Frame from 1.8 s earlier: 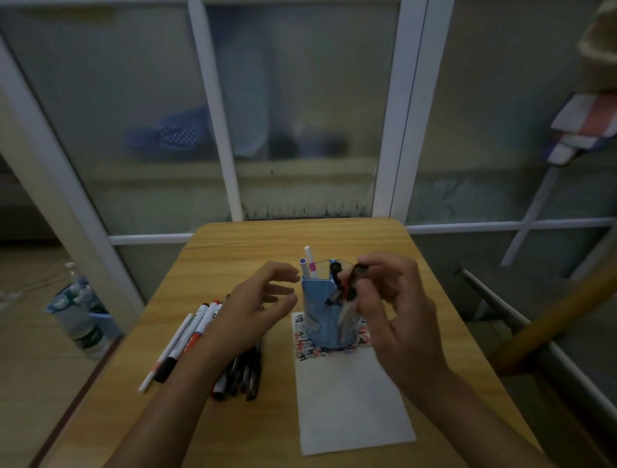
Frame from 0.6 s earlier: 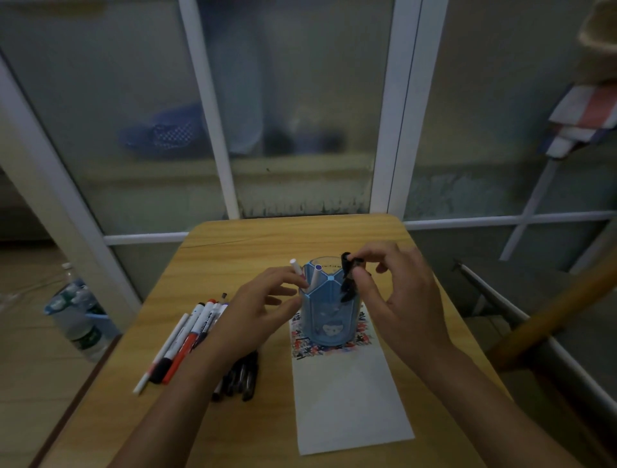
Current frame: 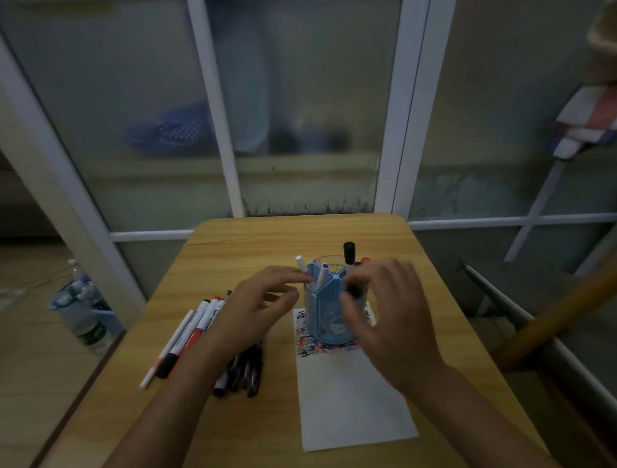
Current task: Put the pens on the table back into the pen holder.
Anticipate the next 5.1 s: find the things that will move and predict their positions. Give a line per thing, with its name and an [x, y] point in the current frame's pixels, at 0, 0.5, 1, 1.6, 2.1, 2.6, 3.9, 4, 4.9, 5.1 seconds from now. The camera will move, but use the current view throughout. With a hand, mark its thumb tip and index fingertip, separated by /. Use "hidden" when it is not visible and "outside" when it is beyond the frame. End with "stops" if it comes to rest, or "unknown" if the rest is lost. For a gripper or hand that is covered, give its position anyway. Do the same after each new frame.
black gel pen: [256, 369] [257, 362] [265, 358] [275, 360] [381, 249] [343, 278] [344, 276] [344, 276] hidden hidden
black gel pen: hidden hidden [252, 364] [252, 364] [252, 364] [252, 364] [268, 367] [270, 374] [364, 255] [343, 280]
left hand: [294, 290]/[311, 276] [285, 287]/[307, 273] [285, 289]/[307, 275] [287, 291]/[306, 274] [290, 290]/[309, 272] [290, 290]/[309, 272] [281, 289]/[305, 267] [280, 291]/[303, 268] [288, 294]/[309, 273] [289, 294]/[308, 275]
right hand: [345, 291]/[347, 280] [266, 387]/[248, 388] [271, 381]/[257, 385] [279, 359]/[268, 364] [404, 224]/[418, 205] [355, 262]/[356, 259] [269, 385]/[257, 383] [272, 378]/[259, 377] [380, 236]/[389, 216] [349, 264]/[351, 257]

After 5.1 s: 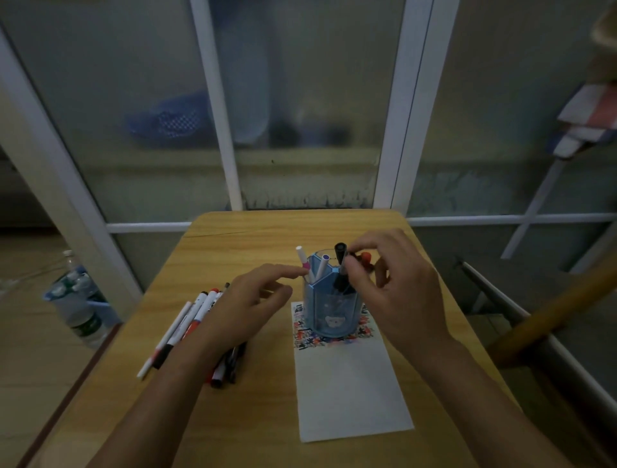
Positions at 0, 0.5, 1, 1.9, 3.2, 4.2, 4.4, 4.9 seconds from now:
black gel pen: hidden hidden [240, 355] [284, 319] [355, 273] hidden hidden hidden
black gel pen: hidden hidden hidden [262, 352] [262, 352] [261, 351] [272, 346] [326, 285]
left hand: [288, 287]/[308, 268] [275, 278]/[298, 263] [272, 280]/[300, 266] [277, 279]/[302, 266] [290, 283]/[312, 269] [276, 280]/[306, 266] [277, 281]/[307, 266] [282, 284]/[309, 266]
right hand: [350, 257]/[352, 250] [288, 339]/[278, 334] [250, 372]/[229, 362] [284, 335]/[272, 337] [362, 252]/[363, 250] [274, 368]/[251, 366] [276, 367]/[260, 366] [328, 274]/[333, 248]

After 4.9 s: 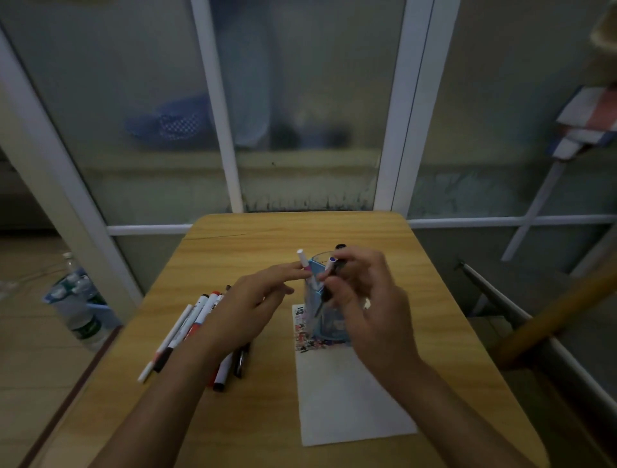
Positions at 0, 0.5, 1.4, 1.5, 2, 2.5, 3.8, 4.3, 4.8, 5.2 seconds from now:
black gel pen: [328, 288] [370, 261] hidden hidden hidden hidden hidden hidden hidden hidden
black gel pen: [241, 358] [241, 358] [241, 358] [241, 358] [249, 350] [277, 342] [349, 267] [346, 271] hidden hidden
right hand: [330, 277]/[334, 251] [380, 240]/[389, 222] [288, 342]/[279, 336] [275, 364]/[256, 354] [259, 379]/[242, 372] [268, 375]/[255, 377] [358, 250]/[353, 242] [357, 264]/[350, 254] [278, 354]/[268, 346] [250, 381]/[220, 366]

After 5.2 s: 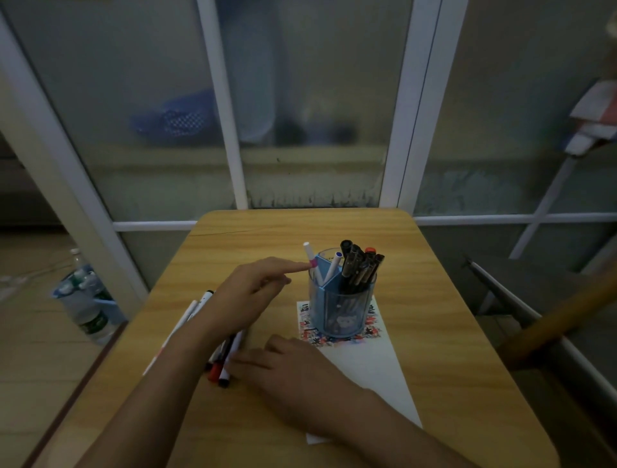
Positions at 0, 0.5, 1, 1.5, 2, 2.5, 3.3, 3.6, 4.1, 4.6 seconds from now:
blue pen holder: [340, 299] [340, 299] [343, 278] [342, 299] stops
white marker with black end: [232, 356] [258, 357] [297, 308] [397, 243] [405, 241] [403, 237] [351, 271] [349, 273] [345, 272] [341, 261]
white marker with black cap: [346, 247] [346, 247] [346, 247] [346, 247] [346, 247] [346, 247] [346, 247] [346, 247] [357, 268] [353, 271]
left hand: [281, 275]/[312, 259] [290, 279]/[314, 259] [295, 284]/[314, 265] [294, 282]/[314, 266] [292, 280]/[309, 265] [291, 283]/[310, 260] stops
right hand: [255, 377]/[224, 362] [261, 380]/[238, 371] [299, 303]/[292, 286] [418, 214]/[415, 202] [432, 214]/[439, 196] [424, 213]/[434, 196] [349, 259]/[351, 233] [343, 270]/[341, 250] [339, 273]/[346, 247] [341, 276]/[354, 244]

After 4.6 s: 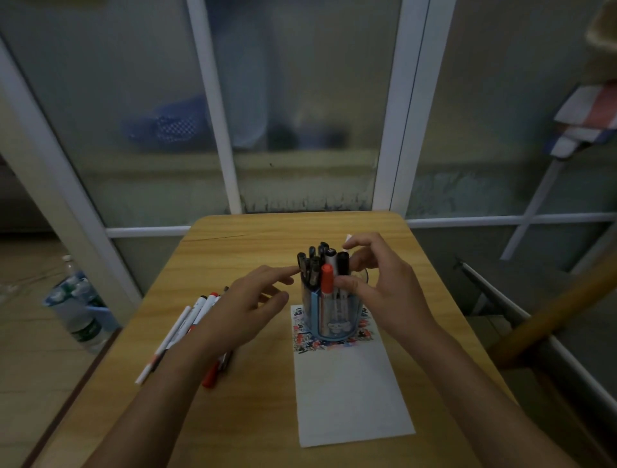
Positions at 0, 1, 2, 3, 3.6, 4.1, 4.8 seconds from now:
black gel pen: hidden [235, 327] [318, 303] [398, 251] [356, 270] hidden hidden
white marker with red cap: [212, 372] [212, 372] [212, 372] [212, 372] [212, 372] [212, 372] [274, 363]
left hand: [284, 291]/[302, 262] [209, 299]/[224, 276] [278, 292]/[289, 252] [296, 292]/[314, 273] [295, 297]/[313, 274] [288, 294]/[308, 268] [280, 298]/[301, 275]
right hand: [333, 280]/[345, 248] [250, 363]/[223, 342] [322, 280]/[317, 264] [418, 229]/[419, 214] [358, 262]/[358, 249] [336, 293]/[337, 285] [279, 359]/[263, 359]

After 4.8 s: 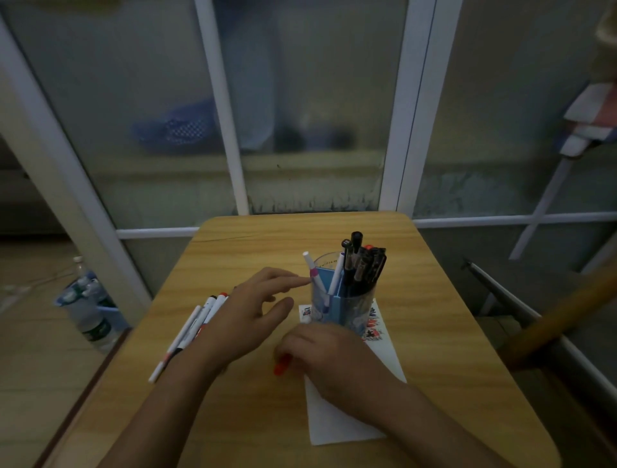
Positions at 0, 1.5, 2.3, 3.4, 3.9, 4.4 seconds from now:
white marker with red cap: [285, 361] [388, 254] [349, 290] [354, 292] stops
thin white pen with pink band: [230, 333] [230, 333] [230, 333] [230, 333] [232, 335] [254, 338]
left hand: [290, 298]/[310, 275] [302, 299]/[315, 270] [301, 299]/[313, 270] [214, 301]/[228, 283] [205, 307]/[220, 289] [214, 306]/[229, 284]
right hand: [289, 357]/[274, 357] [405, 237]/[406, 226] [349, 278]/[347, 266] [261, 356]/[238, 336] [246, 363]/[221, 350] [252, 362]/[233, 356]

